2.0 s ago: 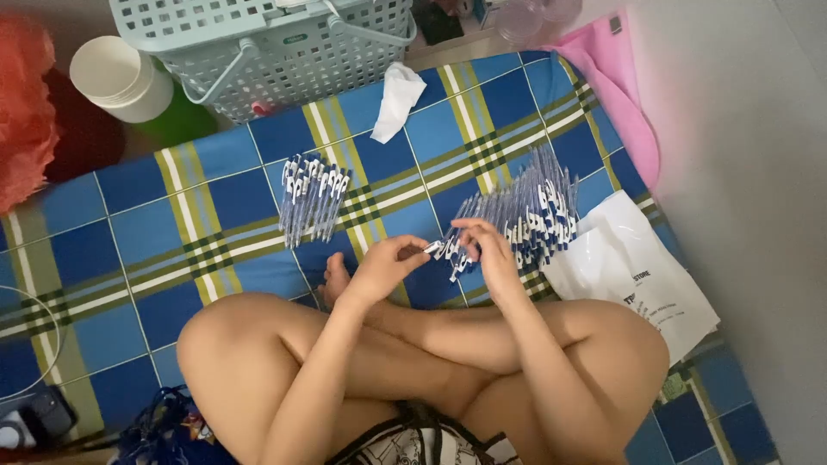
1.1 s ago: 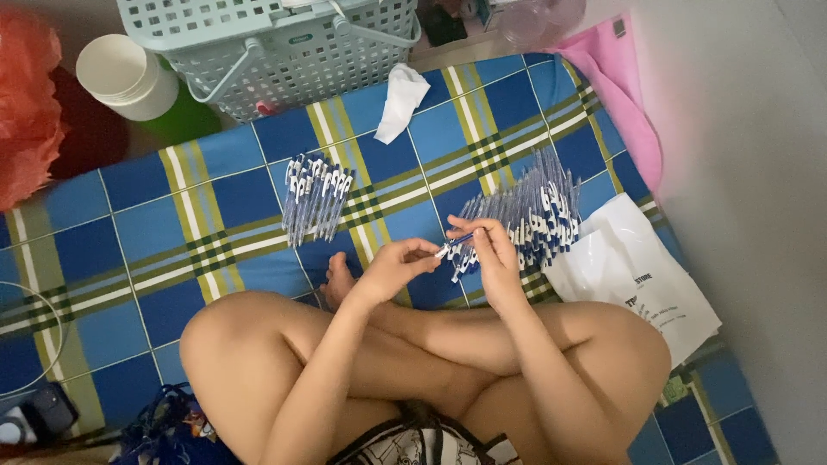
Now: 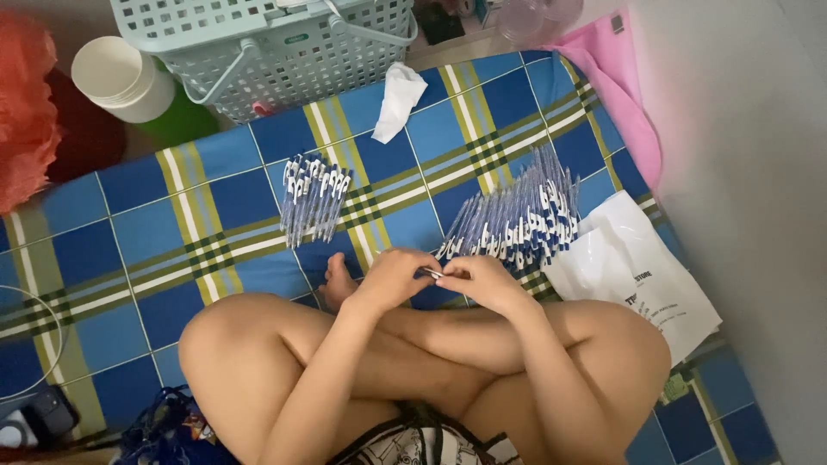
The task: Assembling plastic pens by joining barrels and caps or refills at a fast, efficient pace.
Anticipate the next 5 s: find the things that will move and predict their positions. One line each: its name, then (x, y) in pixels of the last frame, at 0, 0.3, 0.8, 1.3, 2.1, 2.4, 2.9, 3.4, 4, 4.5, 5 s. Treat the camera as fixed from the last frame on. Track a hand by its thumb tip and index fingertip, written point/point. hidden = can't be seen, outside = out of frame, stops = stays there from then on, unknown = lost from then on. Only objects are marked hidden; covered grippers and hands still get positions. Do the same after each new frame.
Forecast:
clear pen with white clip: (428, 271) (471, 224) hidden hidden hidden hidden hidden hidden hidden hidden hidden
clear pen with white clip: (339, 204) (344, 200) (353, 194) (437, 249) (436, 246) (434, 245) (429, 238) (417, 224) (381, 228) (405, 244) (413, 247)
blue pen refill: hidden hidden hidden hidden (472, 227) (479, 225) (463, 234) (444, 236) (452, 228) (458, 229) (450, 237)
left hand: (433, 279)/(438, 275) (375, 210)/(370, 197) (355, 217)/(345, 201) (440, 258)/(441, 235) (442, 253)/(449, 237) (443, 251)/(447, 235) (430, 242)/(438, 231) (406, 220)/(414, 222) (386, 228)/(390, 213) (410, 248)/(413, 237) (413, 250)/(418, 240)
right hand: (436, 277)/(439, 282) (470, 261)/(473, 257) (485, 252)/(499, 257) (452, 229)/(457, 234) (492, 212)/(491, 196) (500, 211)/(504, 196) (480, 226)/(468, 223) (451, 236)/(434, 236) (481, 220)/(474, 222) (491, 215)/(480, 223) (463, 227)/(462, 230)

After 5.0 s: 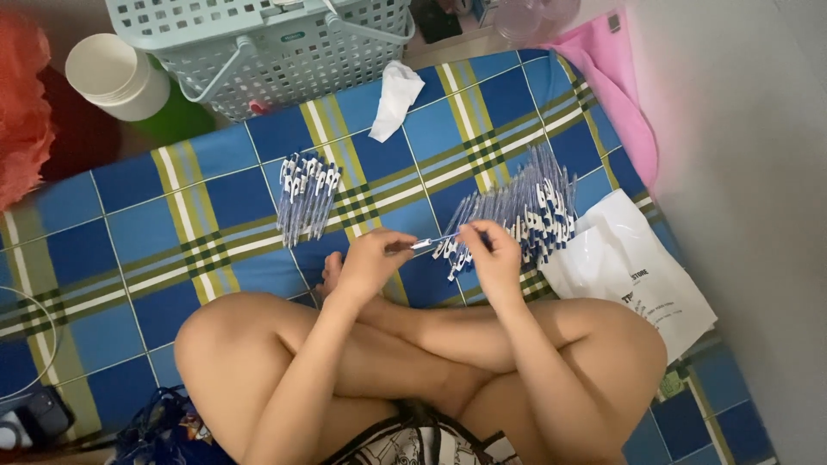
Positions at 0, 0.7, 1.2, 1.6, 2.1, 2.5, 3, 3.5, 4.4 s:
clear pen with white clip: (411, 247) (426, 260) (428, 251) (426, 261) (439, 246) (417, 243) hidden hidden hidden
small bunch of pens: (308, 196) (308, 196) (308, 196) (308, 196) (308, 196) (309, 191) (321, 196) (338, 204) (336, 206)
left hand: (411, 250)/(416, 240) (433, 264)/(438, 254) (430, 255)/(435, 246) (424, 263)/(430, 262) (399, 214)/(396, 193) (318, 192)/(283, 169) (327, 205)/(306, 175) (339, 217)/(322, 207) (400, 241)/(414, 221)
right hand: (461, 226)/(460, 229) (464, 230)/(451, 224) (456, 234)/(450, 220) (439, 257)/(447, 279) (464, 271)/(460, 265) (446, 265)/(440, 255) (426, 270)/(427, 244) (424, 268)/(428, 245) (433, 236)/(427, 235)

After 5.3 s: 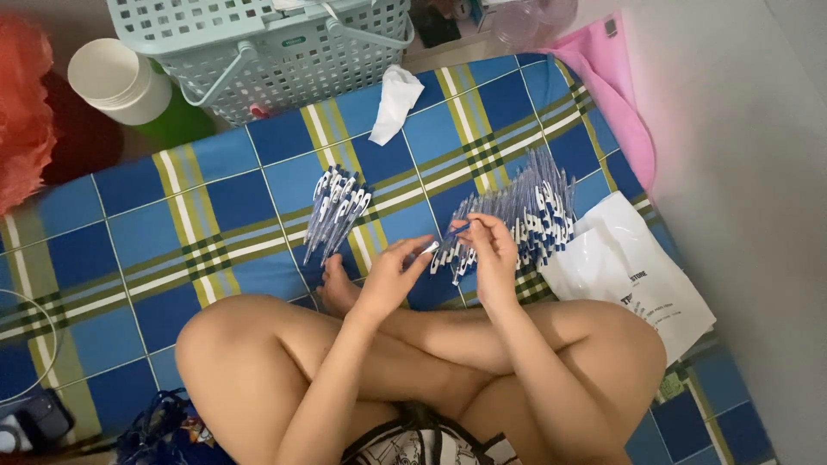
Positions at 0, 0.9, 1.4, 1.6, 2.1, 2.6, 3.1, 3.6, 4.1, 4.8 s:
clear pen with white clip: (421, 252) (403, 228) (397, 247) (398, 262) (411, 253) (411, 254) (416, 253) (426, 260) (423, 261) hidden
blue pen refill: (456, 231) (443, 242) (446, 240) (445, 245) (452, 238) (451, 238) (440, 243) (451, 244) hidden hidden
left hand: (429, 253)/(432, 239) (402, 229)/(414, 228) (401, 244)/(397, 215) (403, 249)/(405, 224) (416, 255)/(422, 242) (417, 256)/(423, 244) (421, 254)/(425, 243) (432, 263)/(437, 250) (427, 264)/(437, 258) (348, 225)/(330, 213)
right hand: (475, 221)/(466, 218) (454, 237)/(449, 237) (471, 224)/(462, 228) (470, 224)/(458, 231) (479, 218)/(465, 227) (475, 220)/(463, 230) (456, 231)/(435, 231) (462, 232)/(450, 225) (438, 254)/(438, 272) (489, 256)/(503, 259)

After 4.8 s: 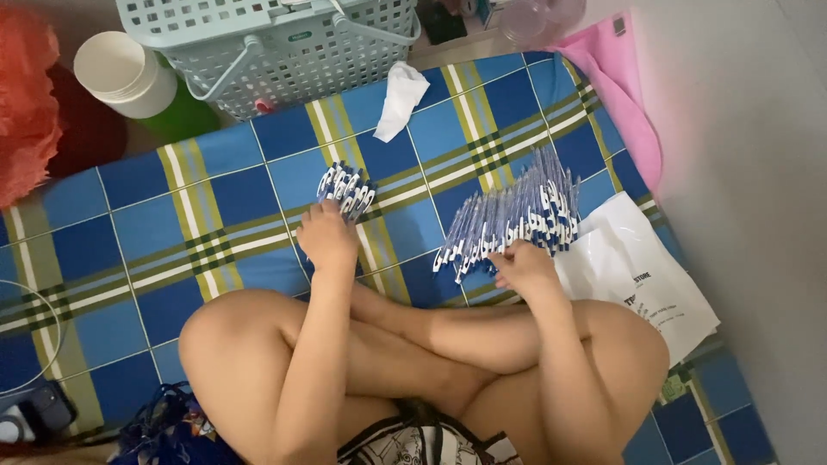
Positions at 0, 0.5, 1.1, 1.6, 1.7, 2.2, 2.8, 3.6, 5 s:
clear pen with white clip: hidden hidden (430, 249) (439, 248) (440, 252) (425, 246) (407, 233) (407, 245) (419, 256)
blue pen refill: hidden hidden hidden hidden (466, 233) (461, 243) (445, 243) (474, 235) (456, 241)
left hand: (351, 222)/(332, 210) (346, 223)/(324, 218) (431, 261)/(429, 244) (445, 253)/(447, 246) (446, 254)/(449, 250) (429, 250)/(431, 244) (406, 236)/(403, 239) (406, 248)/(408, 222) (423, 262)/(424, 250)
right hand: (491, 255)/(505, 258) (477, 248)/(496, 262) (452, 233)/(450, 231) (469, 229)/(460, 232) (478, 224)/(468, 224) (475, 235)/(472, 232) (460, 238)/(451, 238) (497, 215)/(484, 224) (491, 231)/(467, 217)

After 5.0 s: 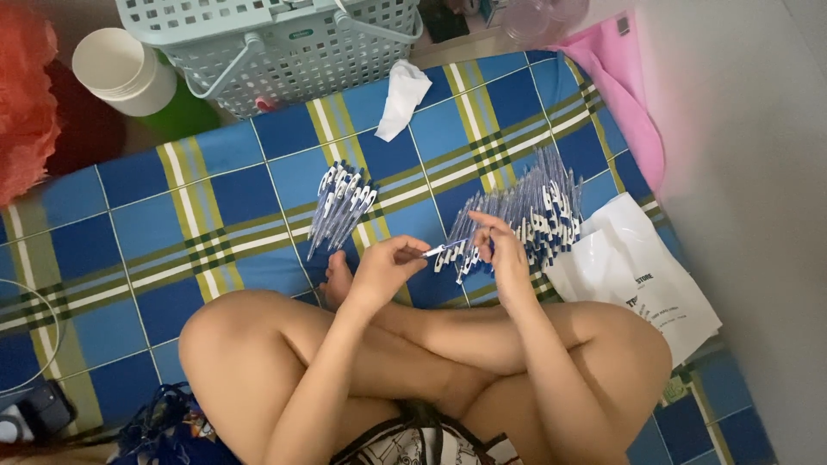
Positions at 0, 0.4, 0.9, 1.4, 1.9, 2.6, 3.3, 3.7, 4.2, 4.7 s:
clear pen with white clip: (421, 256) (426, 260) (433, 258) (428, 263) (427, 276) hidden hidden hidden hidden hidden
blue pen refill: hidden hidden hidden hidden hidden hidden hidden hidden (497, 226) (459, 243)
left hand: (425, 262)/(426, 250) (435, 267)/(435, 254) (441, 266)/(439, 251) (427, 266)/(436, 260) (432, 282)/(441, 284) (352, 220)/(354, 218) (442, 258)/(444, 243) (447, 250)/(454, 238) (447, 246)/(454, 231) (434, 224)/(437, 228)
right hand: (494, 232)/(470, 217) (477, 232)/(465, 231) (469, 234)/(455, 233) (459, 254)/(461, 293) (446, 292)/(449, 294) (496, 261)/(513, 268) (477, 235)/(467, 227) (475, 227)/(471, 228) (527, 213)/(516, 207) (469, 227)/(448, 230)

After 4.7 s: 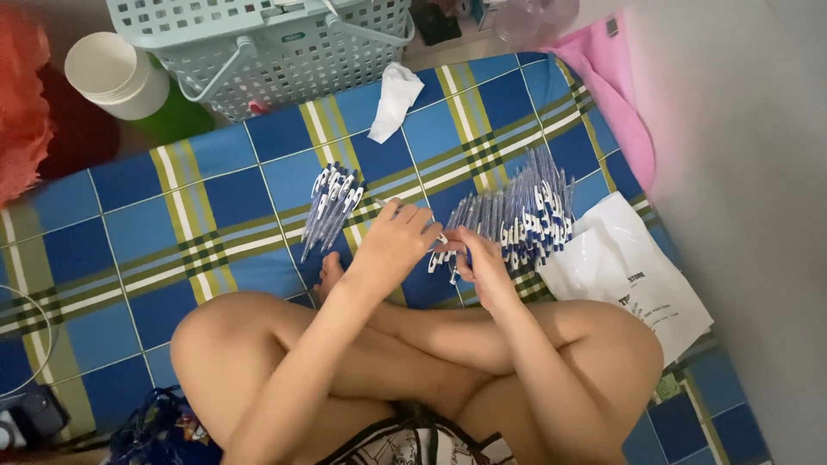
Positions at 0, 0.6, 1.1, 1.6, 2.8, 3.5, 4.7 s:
clear pen with white clip: (429, 234) (390, 221) (406, 248) (412, 253) (431, 262) (419, 263) hidden
left hand: (427, 224)/(430, 228) (387, 223)/(390, 221) (404, 244)/(415, 236) (417, 251)/(424, 242) (436, 264)/(444, 252) (432, 267)/(433, 271) (323, 214)/(318, 214)
right hand: (461, 227)/(441, 230) (472, 234)/(465, 228) (487, 217)/(476, 223) (478, 221)/(469, 229) (477, 227)/(460, 234) (445, 268)/(441, 285) (499, 246)/(507, 252)

